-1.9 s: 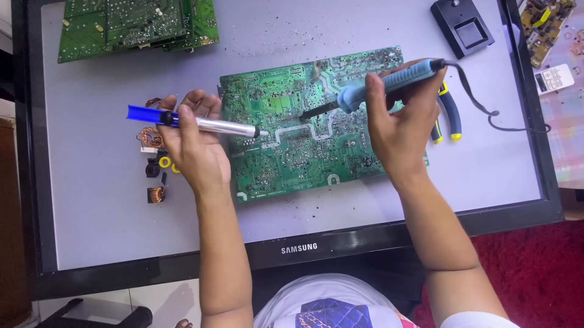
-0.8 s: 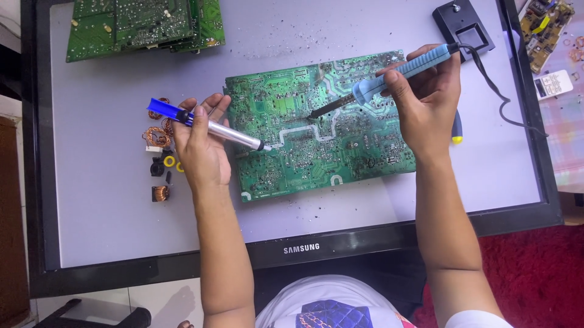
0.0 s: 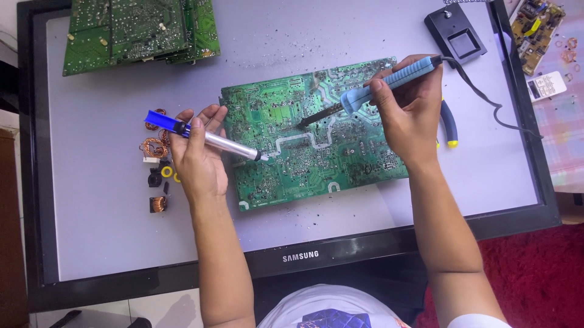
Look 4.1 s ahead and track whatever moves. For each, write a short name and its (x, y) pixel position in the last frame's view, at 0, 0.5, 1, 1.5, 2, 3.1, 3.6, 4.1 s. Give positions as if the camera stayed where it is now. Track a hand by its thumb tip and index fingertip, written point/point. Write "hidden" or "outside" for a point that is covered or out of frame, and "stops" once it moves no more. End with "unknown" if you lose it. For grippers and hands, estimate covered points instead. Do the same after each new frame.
light blue soldering iron: (365, 95) (366, 97) (370, 98) (373, 92) (384, 85) (360, 109) (370, 98) (373, 94)
right hand: (373, 79)/(398, 72) (377, 87)/(400, 75) (387, 103)/(405, 85) (391, 64)/(399, 63) (414, 61)/(423, 66) (373, 96)/(390, 92) (388, 77)/(406, 77) (391, 72)/(398, 76)

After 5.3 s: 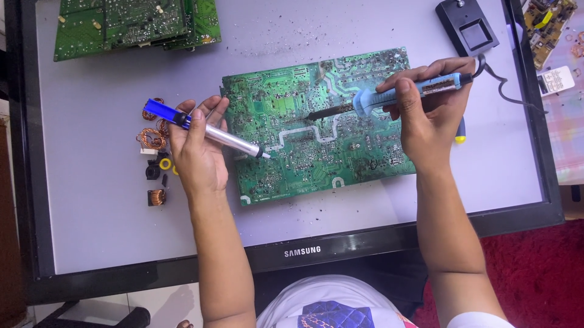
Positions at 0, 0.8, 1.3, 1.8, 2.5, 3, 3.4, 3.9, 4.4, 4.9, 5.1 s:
light blue soldering iron: (380, 98) (360, 99) (355, 84) (376, 81) (375, 90) (380, 83) (398, 84) (405, 83) (383, 89) (382, 116) (382, 114)
blue and silver desoldering pump: (205, 129) (203, 130) (225, 116) (254, 107) (265, 107) (271, 108) (275, 106) (307, 99) (240, 113) (262, 134) (269, 133)
left hand: (197, 112)/(192, 106) (194, 112)/(188, 106) (229, 107)/(212, 97) (262, 106)/(248, 88) (272, 106)/(257, 87) (279, 108)/(265, 88) (281, 105)/(269, 87) (321, 109)/(315, 92) (241, 107)/(236, 96) (205, 140)/(262, 143) (234, 133)/(276, 140)
right hand: (404, 77)/(430, 75) (360, 89)/(386, 80) (346, 75)/(369, 61) (383, 63)/(400, 54) (377, 76)/(394, 72) (398, 59)/(406, 65) (424, 55)/(428, 63) (434, 53)/(440, 61) (406, 66)/(417, 68) (392, 104)/(413, 100) (394, 104)/(413, 102)

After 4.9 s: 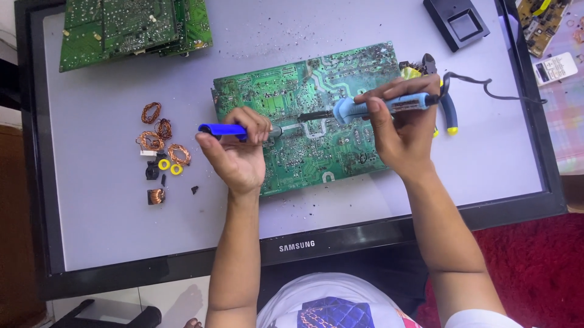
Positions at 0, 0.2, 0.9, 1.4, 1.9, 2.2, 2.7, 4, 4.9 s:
light blue soldering iron: (361, 108) (361, 107) (365, 102) (367, 98) (369, 85) (375, 92) (367, 102) (368, 94) (357, 98)
blue and silver desoldering pump: (248, 131) (255, 130) (246, 120) (244, 119) (242, 123) (239, 123) stops
left hand: (193, 138)/(250, 141) (220, 131)/(262, 137) (224, 115)/(249, 112) (234, 116)/(248, 115) (228, 121)/(244, 118) (228, 120)/(243, 118) (229, 119)/(242, 117) (219, 120)/(237, 115) (228, 119)/(241, 118)
right hand: (370, 96)/(390, 91) (372, 96)/(391, 93) (385, 84)/(397, 82) (381, 93)/(394, 83) (387, 64)/(386, 73) (400, 71)/(408, 73) (381, 86)/(398, 85) (373, 86)/(403, 73) (355, 97)/(380, 82)

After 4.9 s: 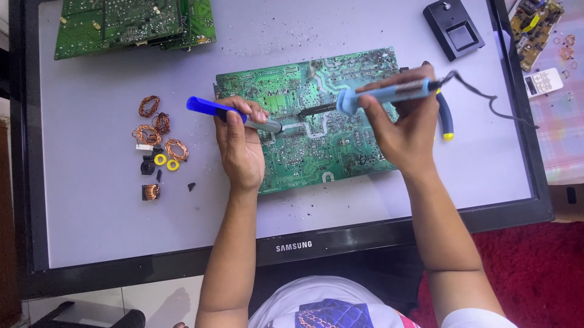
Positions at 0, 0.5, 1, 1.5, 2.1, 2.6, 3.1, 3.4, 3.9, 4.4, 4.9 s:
light blue soldering iron: (363, 98) (370, 94) (373, 98) (369, 96) (372, 95) (368, 96) (360, 99) (328, 72) (306, 46) (292, 38) (306, 39)
left hand: (233, 114)/(246, 113) (230, 115)/(243, 114) (237, 113)/(241, 106) (245, 114)/(244, 108) (243, 115)/(244, 108) (241, 113)/(244, 109) stops
right hand: (361, 97)/(387, 83) (373, 91)/(397, 79) (377, 100)/(396, 88) (375, 94)/(389, 82) (381, 95)/(398, 80) (378, 93)/(398, 80) (362, 101)/(382, 85) (318, 74)/(332, 52) (295, 34)/(308, 26) (278, 25)/(288, 22) (298, 32)/(307, 27)

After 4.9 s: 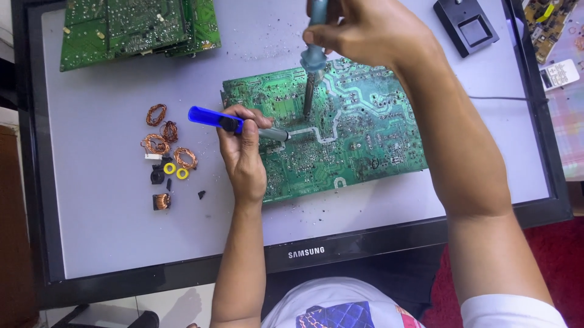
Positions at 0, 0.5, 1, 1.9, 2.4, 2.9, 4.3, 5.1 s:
light blue soldering iron: (316, 43) (355, 46) (381, 73) (381, 78) (394, 79) (381, 79) (389, 87) (375, 95)
blue and silver desoldering pump: (244, 128) (251, 137) (268, 142) (271, 100) (284, 101) (232, 112) (228, 126) (227, 127)
left hand: (249, 123)/(251, 117) (246, 141)/(258, 133) (250, 139)/(281, 150) (275, 95)/(278, 86) (289, 97)/(292, 94) (233, 105)/(234, 100) (231, 122)/(235, 117) (230, 122)/(233, 117)
right hand: (308, 36)/(317, 30) (351, 33)/(370, 10) (385, 62)/(402, 56) (390, 64)/(403, 61) (403, 62)/(419, 58) (390, 65)/(407, 59) (405, 71)/(418, 68) (379, 86)/(400, 75)

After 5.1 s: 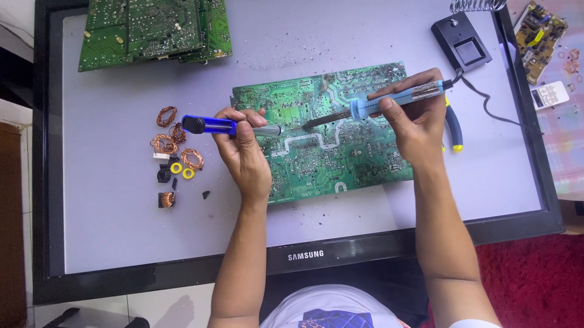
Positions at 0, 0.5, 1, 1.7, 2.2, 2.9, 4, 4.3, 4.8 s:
light blue soldering iron: (376, 105) (378, 96) (376, 98) (368, 101) (373, 96) (370, 93) (353, 99) (351, 92) (362, 92)
blue and silver desoldering pump: (237, 128) (237, 129) (233, 130) (231, 130) (234, 129) (260, 142) (282, 143) (282, 137) (264, 135)
left hand: (240, 123)/(243, 120) (240, 124)/(243, 121) (237, 124)/(240, 121) (233, 125)/(237, 121) (236, 125)/(239, 122) (235, 151)/(270, 146) (274, 140)/(294, 152) (278, 134)/(295, 127) (250, 130)/(267, 126)
right hand: (380, 96)/(400, 87) (388, 87)/(399, 79) (385, 89)/(402, 80) (369, 92)/(388, 82) (374, 88)/(395, 77) (371, 86)/(391, 75) (342, 101)/(349, 92) (337, 93)/(357, 84) (351, 89)/(372, 77)

